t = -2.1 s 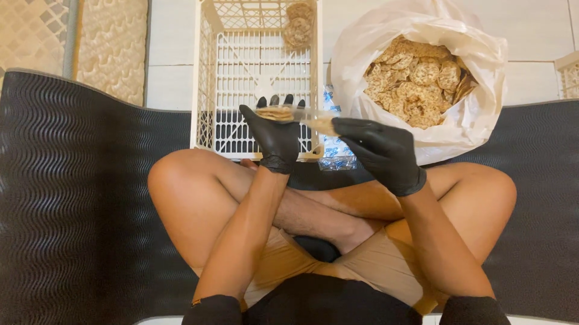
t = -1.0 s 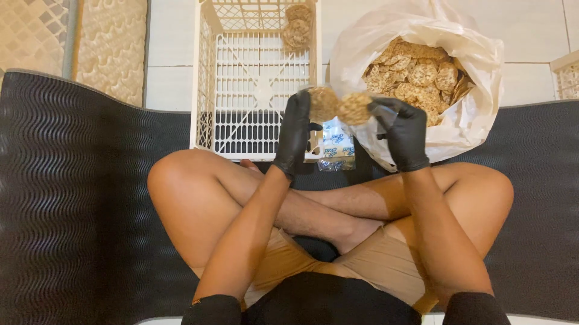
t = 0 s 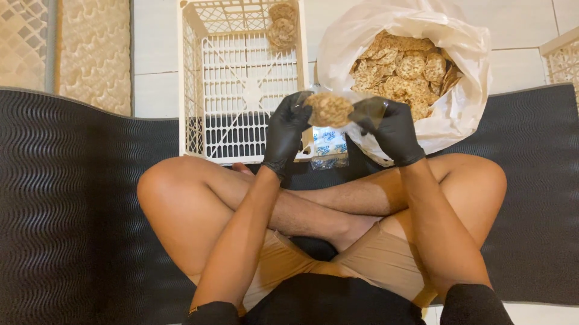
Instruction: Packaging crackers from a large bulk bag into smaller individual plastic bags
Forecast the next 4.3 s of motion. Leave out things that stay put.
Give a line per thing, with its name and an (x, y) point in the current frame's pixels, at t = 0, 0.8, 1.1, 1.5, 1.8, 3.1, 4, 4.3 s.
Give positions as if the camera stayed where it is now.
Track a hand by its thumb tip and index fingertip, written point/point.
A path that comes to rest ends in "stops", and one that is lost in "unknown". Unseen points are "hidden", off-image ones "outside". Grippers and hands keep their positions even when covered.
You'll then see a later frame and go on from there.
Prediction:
small clear plastic bag with stacked crackers: (340, 110) (315, 113) (318, 107) (318, 109) (313, 110) (314, 112) (320, 116) (322, 117)
round cracker: (337, 110) (324, 117) (330, 107) (327, 109) (320, 114) hidden hidden hidden
left hand: (312, 105)/(307, 89) (269, 93)/(294, 88) (278, 95)/(288, 85) (262, 91)/(290, 77) (264, 94)/(291, 85) (282, 94)/(303, 84) (299, 96)/(311, 87) (299, 95)/(312, 87)
right hand: (349, 116)/(354, 111) (336, 119)/(340, 115) (343, 111)/(346, 112) (340, 116)/(341, 112) (336, 118)/(336, 118) (332, 128)/(334, 128) (327, 123)/(333, 119) (325, 124)/(332, 119)

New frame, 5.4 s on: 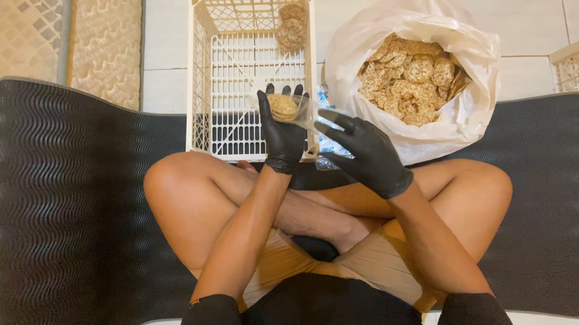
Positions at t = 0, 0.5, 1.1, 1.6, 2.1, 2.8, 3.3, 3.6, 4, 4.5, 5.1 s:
small clear plastic bag with stacked crackers: (289, 109) (289, 110) (281, 110) (278, 109) (280, 111) (276, 109) (274, 106) (274, 106) (271, 107) (277, 108) (279, 110)
round cracker: hidden hidden hidden hidden hidden hidden (424, 73) (409, 44) (328, 96) (307, 125) (295, 128)
left hand: (256, 94)/(272, 87) (238, 98)/(278, 84) (240, 100)/(276, 85) (241, 100)/(269, 85) (241, 99)/(271, 86) (239, 100)/(268, 89) (236, 103)/(269, 90) (232, 105)/(263, 86) (222, 103)/(256, 91) (223, 100)/(263, 88) (230, 91)/(261, 98)
right hand: (318, 149)/(316, 125) (321, 143)/(313, 142) (413, 96)/(437, 101) (404, 129)/(430, 93) (414, 90)/(426, 89) (422, 80)/(426, 76) (436, 68)/(437, 70) (428, 41)/(436, 39) (341, 92)/(344, 86) (322, 120)/(320, 124) (296, 135)/(295, 131)

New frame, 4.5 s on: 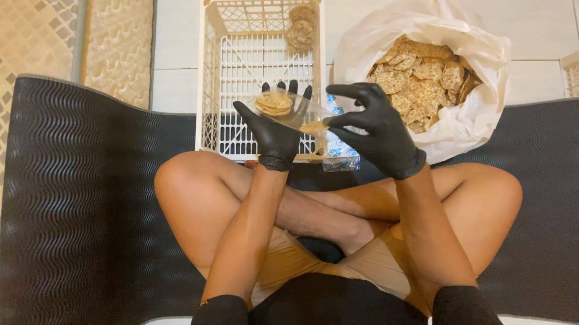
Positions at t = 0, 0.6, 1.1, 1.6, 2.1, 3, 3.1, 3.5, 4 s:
small clear plastic bag with stacked crackers: (285, 109) (287, 111) (290, 109) (288, 109) (286, 110) (285, 111) (284, 114) (280, 117) (274, 115)
round cracker: (315, 126) (302, 129) (300, 124) (302, 123) (298, 120) (293, 119) (293, 122) (287, 123) (281, 121)
left hand: (231, 100)/(271, 89) (239, 91)/(269, 99) (245, 96)/(285, 87) (243, 92)/(280, 84) (242, 94)/(278, 85) (248, 101)/(273, 90) (249, 102)/(276, 92) (244, 107)/(271, 96) (236, 112)/(265, 93)
right hand: (330, 122)/(328, 126) (303, 137)/(302, 133) (309, 126)/(306, 123) (308, 134)/(304, 120) (336, 113)/(330, 119) (453, 85)/(450, 78) (464, 89)/(460, 82) (442, 89)/(437, 91) (427, 94)/(438, 91)

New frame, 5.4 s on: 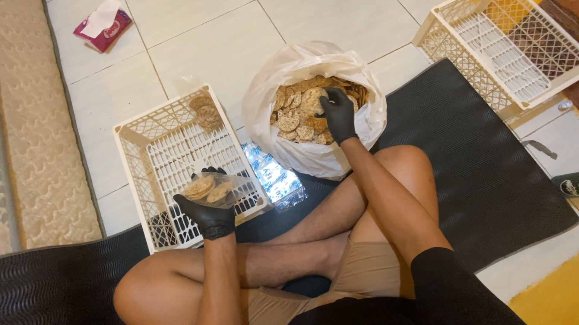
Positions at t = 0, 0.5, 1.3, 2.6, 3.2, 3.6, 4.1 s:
small clear plastic bag with stacked crackers: (210, 190) (205, 191) (212, 184) (216, 184) (222, 181) (226, 182) (221, 183)
round cracker: (220, 191) (215, 191) (219, 186) (223, 187) (232, 185) stops
round cracker: (313, 101) (290, 115) (245, 173) (231, 180) (233, 176) (233, 180) (228, 185)
left hand: (181, 204)/(196, 178) (163, 202)/(186, 190) (170, 194)/(194, 175) (171, 191)/(194, 174) (179, 188)/(203, 171) (184, 186)/(207, 169) (180, 183)/(204, 169)
right hand: (322, 97)/(322, 90) (298, 119)/(298, 102) (249, 172)/(249, 166) (244, 175)/(244, 175) (245, 175)/(247, 174) (245, 178)/(247, 179) (244, 184)/(241, 184)

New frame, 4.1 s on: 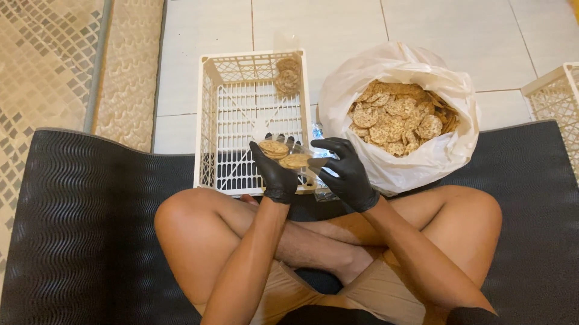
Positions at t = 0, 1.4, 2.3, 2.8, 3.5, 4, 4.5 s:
right hand: (315, 165)/(312, 164) (300, 176)/(297, 168) (297, 178)/(299, 172) (297, 176)/(298, 170) (296, 177)/(300, 171) (298, 176)/(300, 170) (331, 157)/(317, 162)

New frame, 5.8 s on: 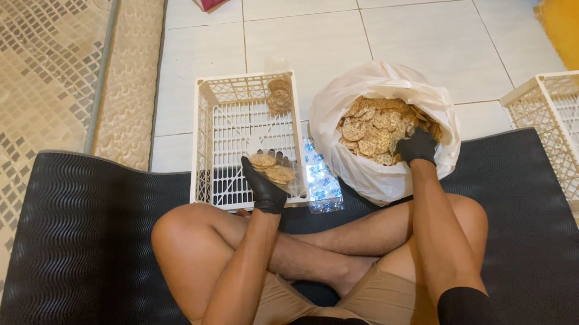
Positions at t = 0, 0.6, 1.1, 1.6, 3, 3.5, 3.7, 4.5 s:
round cracker: hidden hidden (385, 125) (374, 140) (284, 176) (289, 178) (286, 178) (284, 178)
left hand: (242, 157)/(262, 152) (242, 161)/(262, 149) (244, 165)/(260, 151) (236, 164)/(255, 150) (250, 160)/(269, 154) (246, 160)/(269, 153) (244, 162)/(267, 152) (249, 158)/(274, 150)
right hand: (401, 137)/(409, 132) (408, 141)/(413, 128) (388, 135)/(386, 126) (377, 135)/(379, 130) (292, 183)/(285, 174) stops

